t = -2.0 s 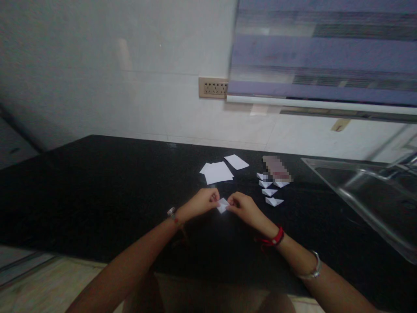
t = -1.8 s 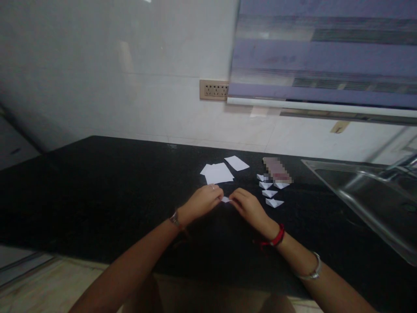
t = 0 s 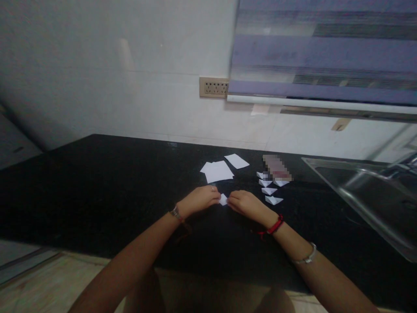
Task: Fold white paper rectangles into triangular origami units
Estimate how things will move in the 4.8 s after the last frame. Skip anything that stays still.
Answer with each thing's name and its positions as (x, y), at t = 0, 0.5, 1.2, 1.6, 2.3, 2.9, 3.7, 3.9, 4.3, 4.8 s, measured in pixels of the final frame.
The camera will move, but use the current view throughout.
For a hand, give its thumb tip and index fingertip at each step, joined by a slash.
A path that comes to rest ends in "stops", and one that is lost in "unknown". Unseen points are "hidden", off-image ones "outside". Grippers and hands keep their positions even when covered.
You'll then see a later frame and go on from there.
left hand: (220, 201)/(219, 203) (219, 199)/(217, 202) (219, 197)/(216, 199) (219, 197)/(215, 199) (219, 197)/(218, 197) (216, 198)/(217, 192) (221, 198)/(219, 182) stops
right hand: (230, 205)/(230, 205) (230, 200)/(231, 202) (230, 196)/(229, 199) (229, 197)/(230, 201) (225, 196)/(230, 199) stops

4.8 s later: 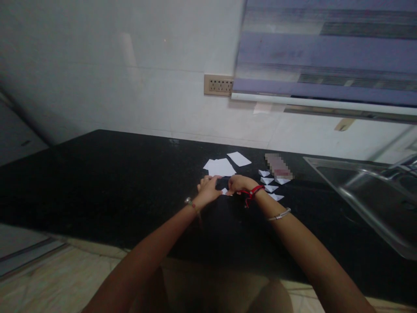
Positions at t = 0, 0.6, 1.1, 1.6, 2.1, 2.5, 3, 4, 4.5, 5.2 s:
left hand: (222, 192)/(221, 178) (221, 193)/(221, 189) (223, 189)/(222, 187) (223, 185)/(223, 188) (222, 190)/(224, 184) (225, 188)/(224, 186) (224, 189)/(224, 187) (227, 187)/(225, 189) (228, 187)/(226, 190) (226, 185)/(225, 185)
right hand: (229, 195)/(232, 193) (229, 193)/(225, 187) (229, 191)/(226, 191) (227, 190)/(223, 190) (229, 190)/(223, 186) (231, 188)/(229, 185) (229, 187)/(230, 185) (229, 186)/(230, 189) (229, 186)/(230, 189) (227, 191)/(230, 183)

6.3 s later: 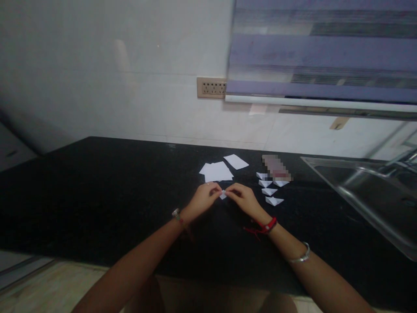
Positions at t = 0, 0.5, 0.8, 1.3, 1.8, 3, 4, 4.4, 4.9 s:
folded white paper origami unit: (223, 195) (224, 194) (224, 193) (225, 186) (221, 184) (224, 191) (227, 191) (226, 194) (223, 190)
left hand: (222, 192)/(222, 194) (223, 192)/(222, 195) (222, 189)/(221, 193) (220, 183)/(218, 183) (216, 178)/(216, 182) (222, 187)/(221, 188) (225, 193)/(224, 189) stops
right hand: (227, 193)/(225, 194) (226, 192)/(226, 194) (227, 189)/(228, 192) (232, 185)/(232, 187) (230, 187)/(228, 189) (228, 191)/(225, 194) (230, 192)/(228, 197) (228, 193)/(228, 196) (225, 194)/(226, 197)

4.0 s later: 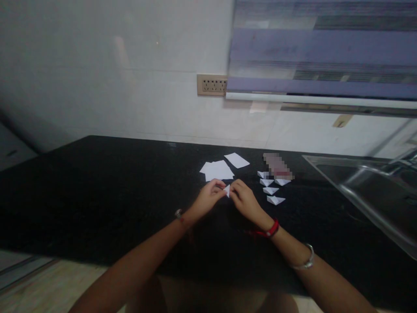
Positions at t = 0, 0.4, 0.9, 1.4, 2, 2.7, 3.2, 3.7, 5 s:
folded white paper origami unit: (227, 190) (227, 193) (224, 189) (225, 190) (226, 204) (218, 203) (226, 206) (227, 207) (223, 203)
left hand: (226, 192)/(225, 189) (226, 191)/(226, 191) (225, 191)/(225, 188) (225, 188)/(223, 188) (221, 189)/(220, 190) (216, 204)/(215, 201) (223, 202)/(223, 202) stops
right hand: (230, 191)/(229, 196) (229, 192)/(229, 195) (226, 193)/(227, 196) (228, 191)/(227, 195) (231, 194)/(228, 190) (227, 196)/(224, 195) (229, 202)/(227, 202) (232, 203)/(229, 208) (231, 202)/(227, 204)

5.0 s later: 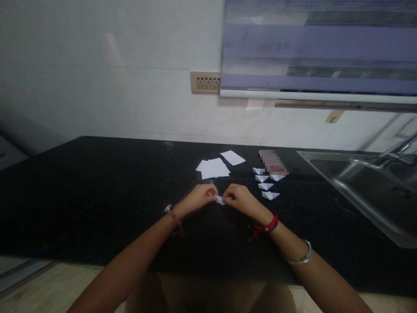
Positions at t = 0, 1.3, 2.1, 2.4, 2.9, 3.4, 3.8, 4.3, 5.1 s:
folded white paper origami unit: (220, 200) (222, 199) (223, 193) (238, 199) (244, 208) (245, 208) (251, 209) (267, 208) (282, 185)
left hand: (219, 198)/(217, 198) (218, 197)/(217, 195) (216, 194)/(217, 191) (226, 196)/(226, 191) (226, 207)/(227, 204) (240, 217)/(235, 213) (244, 210)/(244, 204) (260, 204)/(260, 205) (277, 179)/(276, 181)
right hand: (226, 199)/(223, 201) (227, 202)/(223, 195) (232, 195)/(228, 194) (245, 203)/(244, 201) (255, 201)/(246, 193) (252, 204)/(250, 206) (262, 208)/(258, 209) (277, 204)/(273, 205) (290, 183)/(285, 182)

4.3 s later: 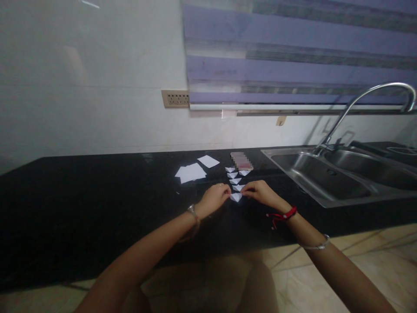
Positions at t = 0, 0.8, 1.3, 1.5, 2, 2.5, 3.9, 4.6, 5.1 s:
folded white paper origami unit: (236, 197) (248, 178) stops
white rectangular paper sheet: (192, 172) (192, 172) (192, 172) (192, 172) (192, 172) (190, 173) (201, 170) (204, 194) (201, 201)
left hand: (230, 195)/(231, 197) (244, 174)/(243, 176) (243, 174)/(242, 176) (243, 172)/(242, 174) (200, 180)/(200, 182) (181, 184)/(182, 182) (181, 178)/(181, 176) (190, 190)/(191, 191) (191, 191)/(193, 193)
right hand: (243, 193)/(240, 195) (254, 176)/(251, 176) (253, 177)/(250, 177) (254, 176)/(251, 174) (223, 175)/(222, 176) (199, 179)/(199, 178) (206, 178)/(205, 173) (210, 191)/(210, 192) (210, 189)/(203, 186)

